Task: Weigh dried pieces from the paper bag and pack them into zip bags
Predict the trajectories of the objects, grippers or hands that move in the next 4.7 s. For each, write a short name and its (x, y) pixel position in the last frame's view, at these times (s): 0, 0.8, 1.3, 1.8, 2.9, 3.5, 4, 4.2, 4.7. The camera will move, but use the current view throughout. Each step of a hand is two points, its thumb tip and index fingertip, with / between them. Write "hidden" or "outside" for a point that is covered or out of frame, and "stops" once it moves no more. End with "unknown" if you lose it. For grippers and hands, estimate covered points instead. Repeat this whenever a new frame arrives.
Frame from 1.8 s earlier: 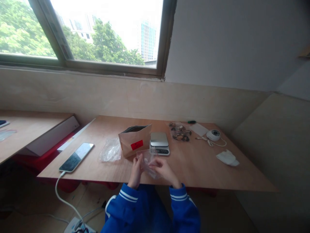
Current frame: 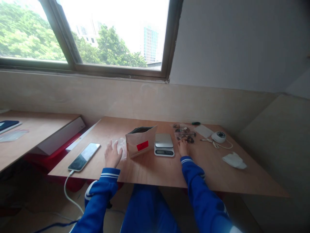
clear zip bag: (186, 138) (169, 164) (160, 169) (156, 163) (163, 155) (152, 152) (151, 153) (150, 153) (153, 152)
dried pieces: hidden hidden hidden hidden hidden hidden hidden (157, 152) (147, 124)
left hand: (121, 148)/(116, 142) (132, 158)/(136, 155) (159, 165)/(158, 170) (161, 162)/(155, 169) (159, 165)/(157, 155) (156, 158)/(154, 153) stops
right hand: (178, 143)/(177, 143) (181, 146)/(180, 147) (171, 153)/(173, 152) (158, 168)/(158, 170) (170, 144)/(167, 145) (158, 153)/(157, 150) (157, 155)/(155, 153) (159, 152)/(159, 154) (149, 126)/(149, 122)

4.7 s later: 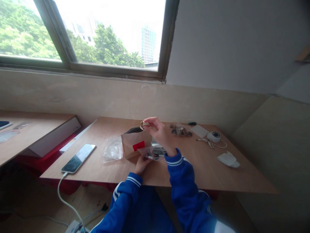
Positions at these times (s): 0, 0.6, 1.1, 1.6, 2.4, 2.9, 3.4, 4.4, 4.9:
dried pieces: hidden hidden hidden hidden (148, 122) (139, 129) hidden hidden hidden
dried pieces: hidden hidden hidden hidden hidden hidden hidden (150, 151) (143, 124)
right hand: (145, 127)/(145, 123) (141, 126)/(139, 125) (159, 150)/(153, 152) (150, 156)/(147, 152) (146, 126)/(146, 122) (134, 132)/(133, 129) (147, 133)/(145, 127) (148, 153)/(150, 150) (145, 127)/(142, 124)

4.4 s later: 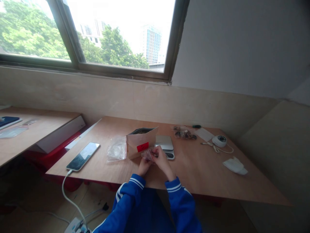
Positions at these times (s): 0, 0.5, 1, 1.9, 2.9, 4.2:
dried pieces: (154, 153) (149, 125) hidden hidden hidden hidden
right hand: (152, 154)/(154, 152) (150, 128)/(147, 125) (162, 140)/(157, 140) (160, 159)/(160, 159) (163, 154)/(162, 156) (169, 153)/(169, 151)

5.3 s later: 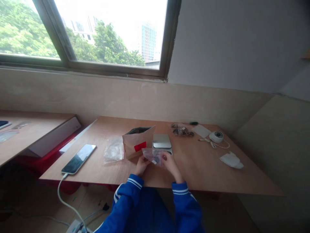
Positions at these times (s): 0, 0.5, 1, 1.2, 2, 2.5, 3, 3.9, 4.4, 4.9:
clear zip bag: (153, 156) (154, 151) (153, 152) (153, 152) (159, 161) (115, 147) stops
clear zip bag: hidden hidden hidden hidden (188, 132) (188, 132) (194, 138) (188, 168) (170, 174) (155, 165)
left hand: (153, 159)/(153, 156) (153, 158)/(152, 156) (153, 158)/(152, 157) (153, 158)/(151, 158) (146, 167)/(146, 166) (107, 155)/(102, 152) (106, 153)/(103, 148) (136, 147)/(124, 140) (163, 169)/(162, 170) (158, 163)/(155, 167)
right hand: (159, 157)/(157, 155) (163, 156)/(163, 157) (148, 128)/(147, 125) (156, 134)/(154, 127) (175, 142)/(170, 144) (179, 134)/(180, 129) (203, 140)/(203, 138) (202, 163)/(200, 165) (178, 158)/(176, 157) (158, 167)/(158, 168)

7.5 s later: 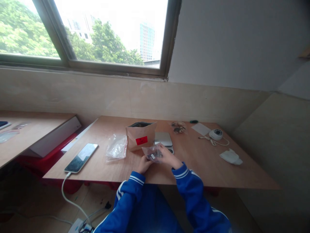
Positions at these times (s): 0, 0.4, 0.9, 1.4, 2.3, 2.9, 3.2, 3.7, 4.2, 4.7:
dried pieces: hidden hidden (159, 149) (146, 115) (145, 123) (143, 127) (142, 127) hidden hidden hidden
left hand: (156, 160)/(155, 158) (156, 159)/(155, 156) (155, 158)/(155, 154) (155, 157)/(155, 154) (155, 157)/(156, 154) (155, 157)/(156, 153) (155, 157)/(156, 153) (155, 157)/(156, 153) (153, 156)/(152, 154) (148, 154)/(149, 152)
right hand: (154, 159)/(152, 151) (154, 158)/(152, 151) (159, 149)/(157, 145) (142, 118)/(143, 113) (141, 125)/(140, 120) (146, 127)/(143, 122) (145, 127)/(142, 120) (152, 129)/(146, 127) (153, 154)/(151, 151) (153, 153)/(150, 153)

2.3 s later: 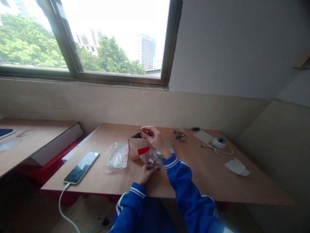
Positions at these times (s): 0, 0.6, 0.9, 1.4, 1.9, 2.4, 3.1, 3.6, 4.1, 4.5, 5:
dried pieces: hidden hidden hidden hidden hidden hidden hidden (160, 157) (153, 131) (144, 131) (146, 133)
left hand: (157, 167)/(158, 163) (157, 167)/(158, 162) (157, 167)/(158, 162) (157, 166)/(158, 163) (156, 166)/(154, 163) (150, 163)/(151, 161) (152, 162)/(153, 160) (152, 162)/(153, 160) (153, 163)/(154, 162) stops
right hand: (143, 133)/(142, 128) (148, 135)/(145, 130) (147, 136)/(144, 128) (154, 137)/(149, 136) (155, 164)/(153, 160) (155, 162)/(152, 162) (157, 163)/(152, 162) (161, 157)/(158, 154) (157, 132)/(154, 127) (147, 133)/(142, 130) (151, 131)/(149, 130)

